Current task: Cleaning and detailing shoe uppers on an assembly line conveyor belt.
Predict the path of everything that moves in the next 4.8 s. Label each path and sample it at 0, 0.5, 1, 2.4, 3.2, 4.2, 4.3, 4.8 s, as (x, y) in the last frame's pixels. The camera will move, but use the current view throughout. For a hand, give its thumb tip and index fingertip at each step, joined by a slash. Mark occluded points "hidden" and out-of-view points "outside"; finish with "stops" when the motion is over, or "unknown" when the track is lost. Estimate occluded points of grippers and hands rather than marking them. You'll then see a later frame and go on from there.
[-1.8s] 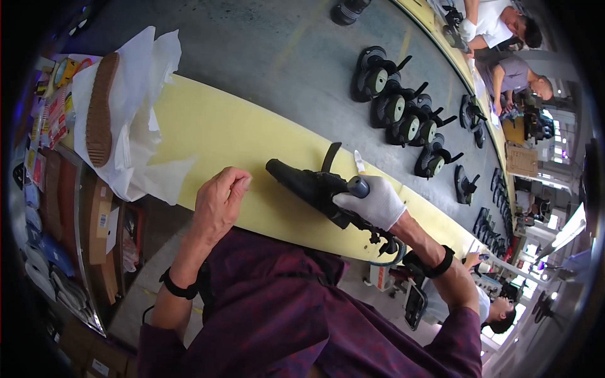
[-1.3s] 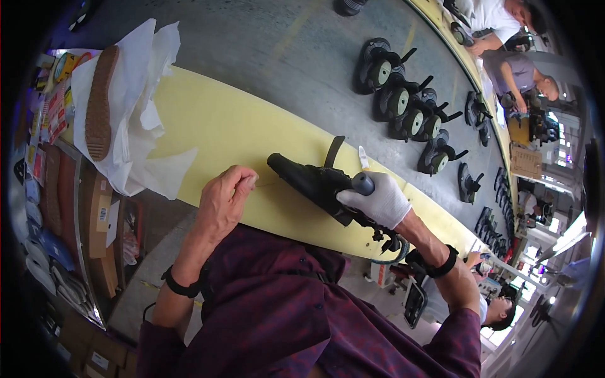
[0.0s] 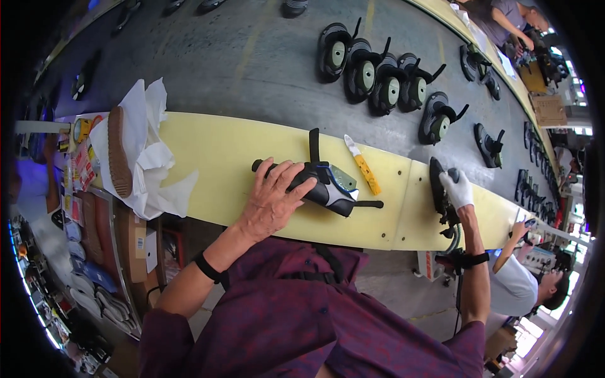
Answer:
black shoe with blue trim: (310, 185) (312, 185) (314, 185) (327, 195) (334, 196) (334, 198) (335, 198) (340, 197)
left hand: (299, 204)/(313, 181) (306, 203)/(318, 179) (321, 209)/(310, 166) (339, 197)/(330, 163) (334, 219)/(324, 179) (338, 203)/(331, 179) (339, 202)/(331, 179) (341, 195)/(335, 183)
right hand: (442, 174)/(449, 174) (307, 145)/(313, 135) (315, 146)/(314, 145) (343, 193)/(340, 183) (346, 201)/(346, 185) (350, 199)/(350, 186) (351, 203)/(353, 188) (343, 203)/(359, 183)

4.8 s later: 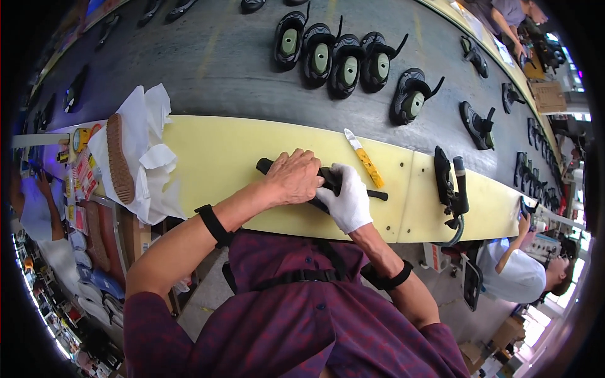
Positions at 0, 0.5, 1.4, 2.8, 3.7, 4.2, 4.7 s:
black handheld steam iron: (450, 183) (450, 183) (450, 183) (450, 183) (457, 188) (340, 188) (345, 186)
black shoe with blue trim: (317, 185) (316, 186) (317, 188) (311, 203) (293, 170) (313, 166) (311, 168)
left hand: (317, 184)/(312, 172) (316, 170)/(317, 166) (321, 184)/(304, 168) (310, 224)/(308, 184) (278, 198)/(271, 189) (291, 203)/(275, 194) (293, 208)/(277, 198)
right hand: (318, 191)/(335, 170) (319, 179)/(337, 163) (333, 169)/(335, 166) (325, 230)/(339, 198) (462, 184)/(466, 177) (334, 210)/(353, 198) (327, 195)/(350, 196)

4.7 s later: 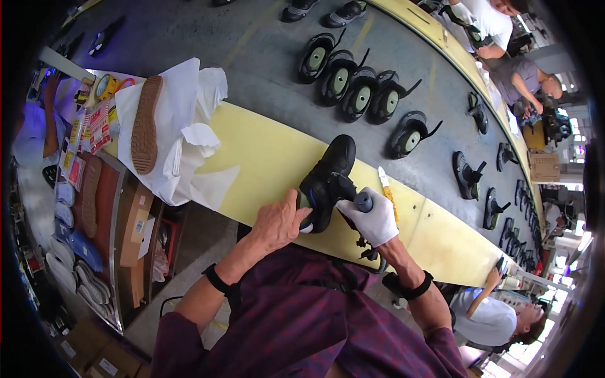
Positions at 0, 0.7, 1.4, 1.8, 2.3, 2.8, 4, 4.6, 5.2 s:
black handheld steam iron: (352, 201) (350, 197) (442, 232) (442, 232) (448, 235) (455, 234) (457, 244) stops
black shoe with blue trim: (327, 180) (329, 180) (327, 184) (260, 71) (210, 36) stops
black striped strap shoe: (315, 58) (315, 58) (315, 58) (315, 58) (306, 50) (339, 96) (335, 181) (349, 195) (357, 218)
black striped strap shoe: (337, 77) (337, 77) (337, 77) (337, 77) (337, 77) (364, 110) (454, 169) stops
black striped strap shoe: (358, 94) (358, 94) (358, 94) (358, 94) (358, 94) (386, 117) (468, 175) stops
black striped strap shoe: (385, 97) (385, 97) (385, 97) (385, 97) (385, 97) (408, 107) (479, 168) stops
black striped strap shoe: (407, 135) (407, 135) (407, 135) (407, 135) (407, 135) (424, 144) (478, 199) stops
yellow utility knife: (388, 191) (388, 191) (388, 191) (388, 191) (388, 191) (388, 191) (393, 197) (427, 233) (232, 137)
left hand: (306, 210)/(293, 199) (309, 217)/(298, 195) (318, 215)/(299, 200) (255, 70)/(244, 79) (307, 62)/(290, 48) (348, 115)/(335, 113) (306, 209)/(311, 173) (323, 224)/(328, 188) (208, 198)/(191, 177)
right hand: (340, 204)/(357, 209) (338, 202)/(355, 209) (439, 219)/(442, 223) (444, 223)/(452, 221) (448, 228)/(458, 225) (449, 226)/(463, 222) (402, 216)/(413, 208) (426, 245)/(428, 252) (237, 150)/(246, 155)

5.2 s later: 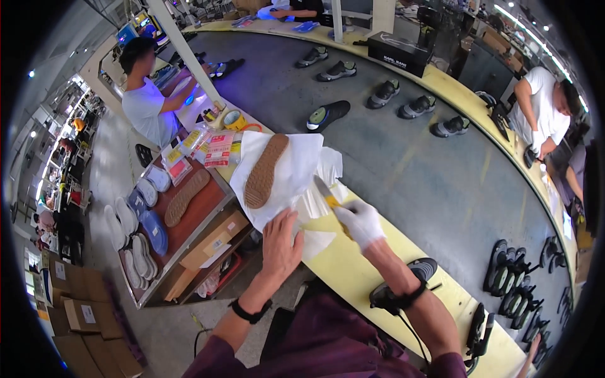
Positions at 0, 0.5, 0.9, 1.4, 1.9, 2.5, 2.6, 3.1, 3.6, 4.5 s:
black striped strap shoe: (405, 283) (405, 278) (413, 298) (408, 299) (406, 294) (399, 291) (400, 292) (406, 295) (408, 296) (404, 303)
yellow utility knife: (330, 198) (296, 176) stops
left hand: (302, 234)/(296, 214) (370, 284)/(371, 262) (395, 309)/(412, 284) (403, 286)/(411, 285) (416, 278)/(417, 275) (389, 320)/(398, 304) (388, 323)/(395, 310) (401, 302)/(414, 290) (401, 299)/(415, 287) (401, 310)/(417, 293)
right hand: (335, 209)/(339, 214) (438, 259)/(436, 255) (433, 313)/(425, 310) (421, 312)/(421, 295) (412, 310)/(413, 289) (413, 309)/(413, 290) (411, 309)/(412, 290) (406, 306)/(417, 297) (414, 306)/(419, 295) (403, 282)/(403, 281)

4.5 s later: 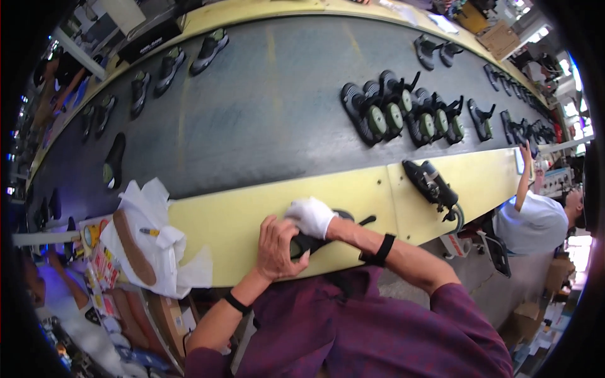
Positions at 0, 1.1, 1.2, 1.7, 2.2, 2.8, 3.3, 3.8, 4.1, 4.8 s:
black handheld steam iron: (430, 184) (347, 225) (347, 220) (420, 205) (443, 258) (456, 251) (464, 256) (454, 250) (458, 248) (461, 244)
black striped strap shoe: (307, 238) (317, 220) (317, 215) (340, 217) (389, 220) (403, 232) (409, 231) (409, 231) (412, 230) (419, 227)
left hand: (306, 251)/(296, 230) (317, 237)/(304, 227) (317, 236)/(304, 224) (328, 253)/(314, 216) (378, 240)/(387, 203) (390, 250)/(406, 216) (392, 246)/(410, 213) (390, 246)/(411, 212) unknown
right hand: (289, 222)/(290, 219) (333, 225)/(344, 216) (333, 223)/(346, 215) (404, 206)/(414, 201) (445, 250)/(446, 256) (453, 235)/(452, 244) (460, 241)/(461, 249) (455, 230)/(452, 238) (456, 230)/(455, 238) (465, 227)/(460, 234)

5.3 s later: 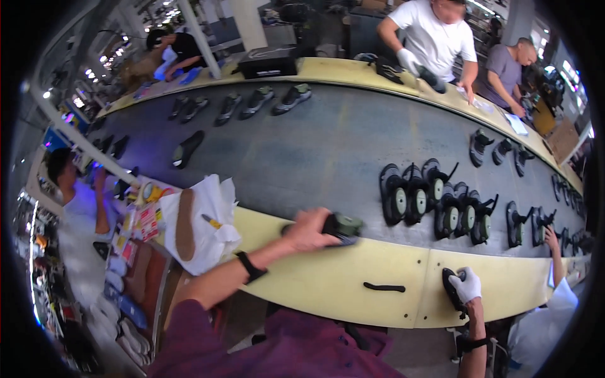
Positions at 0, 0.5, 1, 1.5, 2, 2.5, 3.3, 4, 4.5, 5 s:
black handheld steam iron: (456, 288) (470, 291) stops
black striped strap shoe: (328, 229) (269, 149) (254, 158) stops
black striped strap shoe: (393, 195) (389, 190) (366, 237) (353, 281) (340, 274) (350, 276) (344, 281) (343, 274) (361, 278) (372, 283)
left hand: (338, 240)/(330, 214) (268, 171)/(273, 165) (360, 262)/(355, 229) (334, 282)/(348, 268) (341, 259)/(348, 259) (342, 259)/(341, 257) (332, 314)/(345, 302) (341, 284)/(345, 266) (338, 291)/(346, 272) (349, 302)/(361, 284)
right hand: (452, 279)/(459, 275) (386, 211)/(404, 201) (350, 269)/(363, 254) (359, 281)/(355, 273) (351, 288)/(344, 270) (359, 288)/(352, 270) (358, 293)/(360, 275) (346, 284)/(353, 271) (366, 314)/(358, 302) (357, 275)/(358, 273)

